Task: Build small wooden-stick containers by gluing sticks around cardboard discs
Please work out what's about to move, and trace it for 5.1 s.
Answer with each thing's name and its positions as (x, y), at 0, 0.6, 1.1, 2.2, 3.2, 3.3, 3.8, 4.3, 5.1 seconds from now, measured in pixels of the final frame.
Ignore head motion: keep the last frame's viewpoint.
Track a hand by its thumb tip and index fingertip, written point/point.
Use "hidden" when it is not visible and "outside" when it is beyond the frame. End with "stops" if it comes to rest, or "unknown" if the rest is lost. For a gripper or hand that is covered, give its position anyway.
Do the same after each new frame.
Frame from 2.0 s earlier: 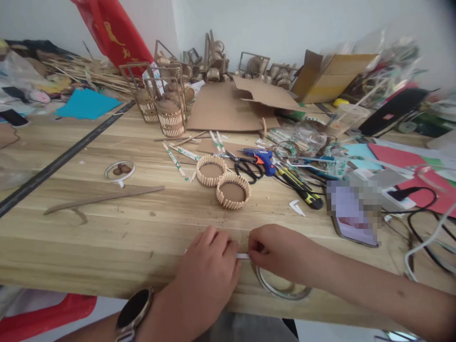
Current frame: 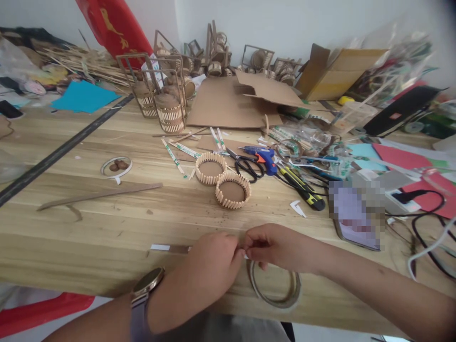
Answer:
cardboard strip with white tape pieces: (187, 250) (193, 246) hidden (200, 247) (179, 254) (177, 256) (233, 253) (235, 250) (193, 239)
thin roll of white tape: (274, 279) (274, 280) (276, 282) (281, 275) (282, 273) (281, 270) hidden hidden (294, 263)
right hand: (251, 258)/(251, 262) (254, 258)/(251, 260) (257, 261)/(255, 261) (258, 249)/(255, 259) (257, 248)/(254, 254) (258, 248)/(253, 254) (262, 254)/(257, 261) unknown

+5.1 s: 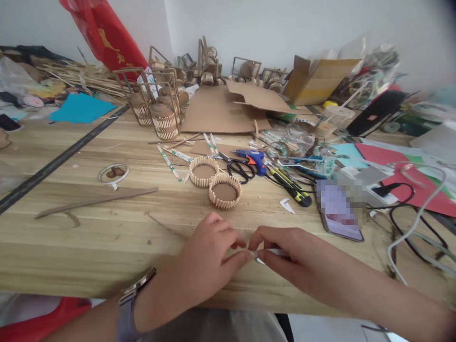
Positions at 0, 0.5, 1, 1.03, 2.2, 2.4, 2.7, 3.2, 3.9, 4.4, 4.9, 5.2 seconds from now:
cardboard strip with white tape pieces: (187, 237) (187, 237) (173, 243) (173, 249) (171, 265) stops
thin roll of white tape: (279, 254) (292, 249) (321, 276) (325, 280) (280, 271) (280, 271) (280, 269) (279, 266) (282, 273) (286, 279) (291, 278) (290, 276)
left hand: (246, 249)/(242, 253) (249, 253)/(250, 260) (224, 246)/(233, 252) (224, 248)/(234, 254) (215, 255)/(233, 268) (216, 255)/(234, 267) (216, 258)/(234, 268) (214, 261)/(232, 269) (229, 271)/(233, 270) (230, 271)/(233, 271) (232, 270)/(234, 272) (231, 270)/(238, 270)
right hand: (263, 249)/(253, 260) (271, 243)/(269, 254) (296, 259)/(298, 271) (295, 259)/(296, 272) (254, 253)/(253, 263) (254, 252)/(253, 263) (254, 252)/(254, 262) (254, 249)/(254, 258) (256, 250)/(255, 262) (259, 252)/(250, 259) (258, 254)/(260, 262) (261, 254)/(262, 264)

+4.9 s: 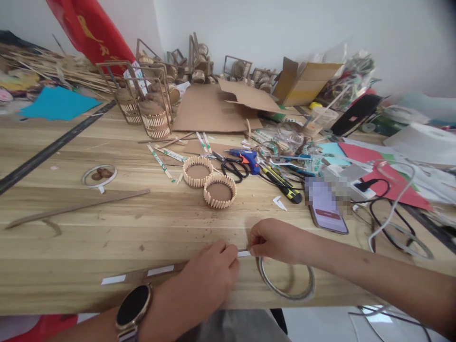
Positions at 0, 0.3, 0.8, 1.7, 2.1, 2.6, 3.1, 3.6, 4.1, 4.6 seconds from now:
cardboard strip with white tape pieces: (170, 268) (169, 269) (160, 269) (162, 249) (146, 237) (153, 235) (180, 213) (187, 203) (189, 183) (200, 172)
thin roll of white tape: (286, 274) (285, 272) (284, 271) (269, 248) (259, 235) (255, 241) (262, 211) (276, 174) stops
left hand: (229, 269)/(230, 272) (228, 270)/(235, 269) (228, 251)/(237, 252) (224, 226)/(226, 235) (228, 242)/(226, 251) (226, 260)/(234, 269) (225, 238)/(226, 249) (216, 220)/(233, 225) (226, 208)/(229, 206) (216, 201)/(227, 189)
right hand: (254, 252)/(256, 260) (257, 251)/(258, 261) (256, 249)/(255, 259) (260, 248)/(246, 253) (264, 233)/(256, 234) (255, 241)/(242, 234) (259, 223)/(258, 234) (251, 193)/(251, 188) (236, 199)/(237, 211) (231, 189)/(228, 194)

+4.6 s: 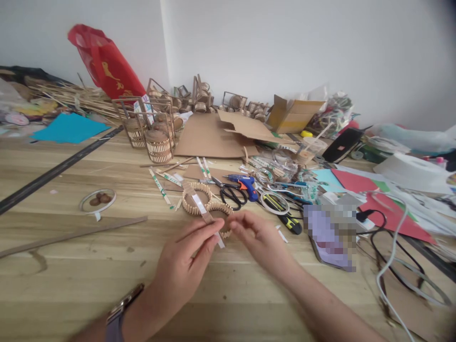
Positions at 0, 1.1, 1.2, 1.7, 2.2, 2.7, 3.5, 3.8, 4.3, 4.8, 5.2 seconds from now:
cardboard strip with white tape pieces: (199, 204) (190, 208) (189, 208) (196, 213) (196, 213) (195, 211) (197, 213) (198, 219) (199, 220) (200, 219) (205, 220)
black-handled scissors: (229, 193) (246, 248) (246, 250) (234, 258) (235, 258) (235, 258) (232, 255) (233, 256) (234, 256) (233, 252) (236, 258)
left hand: (214, 236)/(225, 224) (203, 221)/(200, 201) (203, 223)/(199, 200) (208, 234)/(206, 205) (209, 233)/(206, 205) (209, 235)/(207, 205) (206, 221)/(202, 238) (210, 225)/(209, 237) (213, 227)/(212, 240) (216, 230)/(214, 241) (221, 238)/(221, 246)
right hand: (229, 220)/(226, 224) (224, 255)/(223, 218) (221, 263)/(224, 226) (212, 282)/(218, 249) (213, 286)/(214, 254) (214, 281)/(214, 254) (214, 273)/(221, 253) (213, 275)/(222, 254) (214, 274)/(226, 261) (215, 280)/(218, 250) (213, 284)/(224, 262)

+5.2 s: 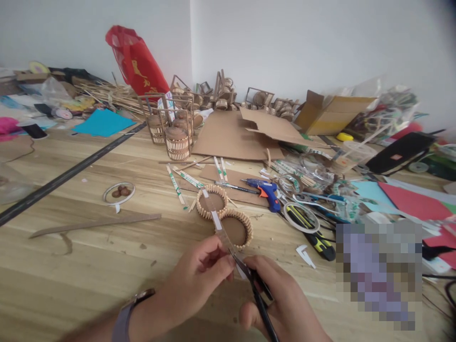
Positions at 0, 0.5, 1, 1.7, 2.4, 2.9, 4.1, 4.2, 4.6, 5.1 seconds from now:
cardboard strip with white tape pieces: (220, 231) (221, 229) (218, 230) (221, 232) (221, 232) (190, 208) (217, 242) (219, 242) (218, 241) (217, 246)
black-handled scissors: (254, 284) (253, 284) (250, 283) (253, 283) (255, 283) (241, 281) (247, 297) stops
left hand: (238, 256)/(236, 264) (235, 250)/(233, 260) (228, 239)/(222, 252) (233, 248)/(230, 260) (237, 250)/(235, 259) (193, 207)/(193, 219) (239, 280)/(239, 280) (238, 282)/(239, 282) (241, 273)/(237, 277) (239, 274)/(243, 281)
right hand: (225, 310)/(238, 281) (226, 308)/(241, 283) (223, 310)/(238, 278) (223, 305)/(238, 280) (229, 295)/(240, 274) (250, 287)/(231, 269) (244, 274)/(246, 292) (244, 273)/(246, 293) (253, 272)/(250, 281) (256, 271)/(248, 277)

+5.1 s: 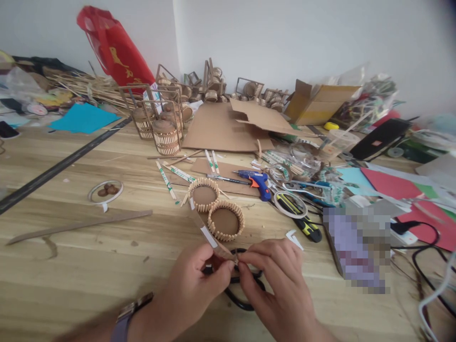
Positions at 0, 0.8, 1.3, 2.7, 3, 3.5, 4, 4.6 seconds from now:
cardboard strip with white tape pieces: (208, 237) (211, 240) (211, 240) (224, 248) (225, 243) (222, 247) (226, 242) (218, 244)
left hand: (230, 261)/(234, 267) (230, 265)/(233, 275) (230, 267)/(235, 274) (230, 250)/(223, 259) (226, 245)/(224, 259) (224, 243)/(220, 255) (225, 238)/(221, 255) (236, 254)/(234, 266)
right hand: (246, 257)/(239, 263) (247, 258)/(239, 267) (245, 259)/(240, 269) (249, 262)/(249, 278) (254, 253)/(253, 266) (252, 256)/(251, 268) (253, 251)/(246, 255) (250, 252)/(243, 260)

